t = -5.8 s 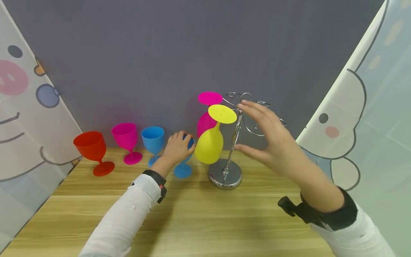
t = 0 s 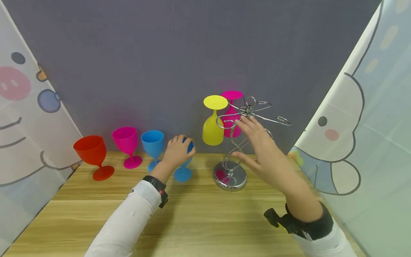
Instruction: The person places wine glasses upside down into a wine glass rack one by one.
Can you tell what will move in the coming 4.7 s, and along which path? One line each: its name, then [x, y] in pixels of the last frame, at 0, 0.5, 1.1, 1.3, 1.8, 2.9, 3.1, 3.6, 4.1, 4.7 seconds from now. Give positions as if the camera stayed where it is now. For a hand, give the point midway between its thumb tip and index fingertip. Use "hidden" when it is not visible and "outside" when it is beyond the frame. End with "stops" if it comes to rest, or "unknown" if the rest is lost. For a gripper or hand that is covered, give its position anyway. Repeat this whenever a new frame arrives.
blue plastic wine glass: hidden [181, 159] [177, 170] [180, 173] [193, 181] [212, 190] [214, 190] [215, 189] stops

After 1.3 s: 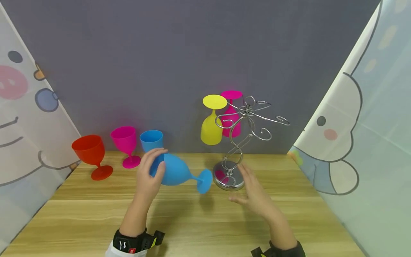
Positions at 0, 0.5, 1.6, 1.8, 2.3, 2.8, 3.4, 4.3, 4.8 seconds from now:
blue plastic wine glass: [179, 173] [192, 180] [211, 190] [213, 190] [214, 189] [216, 188] stops
left hand: [162, 159] [168, 162] [192, 173] [196, 177] [202, 185] [208, 187] stops

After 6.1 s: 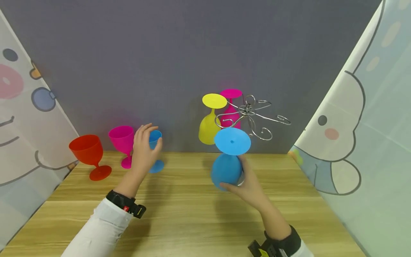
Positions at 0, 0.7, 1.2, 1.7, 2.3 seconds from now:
blue plastic wine glass: [229, 162] [232, 142] [226, 138] [220, 140] [220, 141]
right hand: [228, 170] [232, 146] [227, 140] [220, 143] [218, 146]

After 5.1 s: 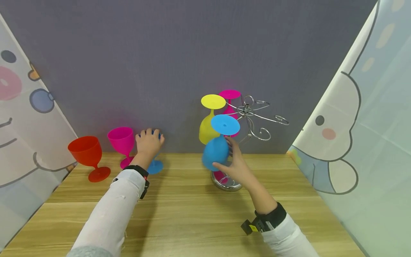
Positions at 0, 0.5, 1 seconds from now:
right hand: [220, 150] [223, 149] [228, 149]

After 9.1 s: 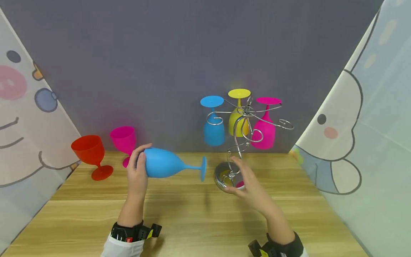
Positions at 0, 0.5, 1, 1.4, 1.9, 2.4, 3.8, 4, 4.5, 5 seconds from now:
blue plastic wine glass: [171, 164] [183, 170] [197, 177] [205, 180] [210, 183] [210, 184] [212, 184] [213, 184] [215, 180] [219, 169]
left hand: [142, 150] [159, 155] [178, 165] [189, 173] [199, 180] [204, 183] [207, 182] [207, 182] [188, 170] [132, 148]
right hand: [228, 176] [225, 178] [219, 180] [211, 187] [208, 190] [208, 192] [210, 191] [211, 190] [214, 186] [219, 177]

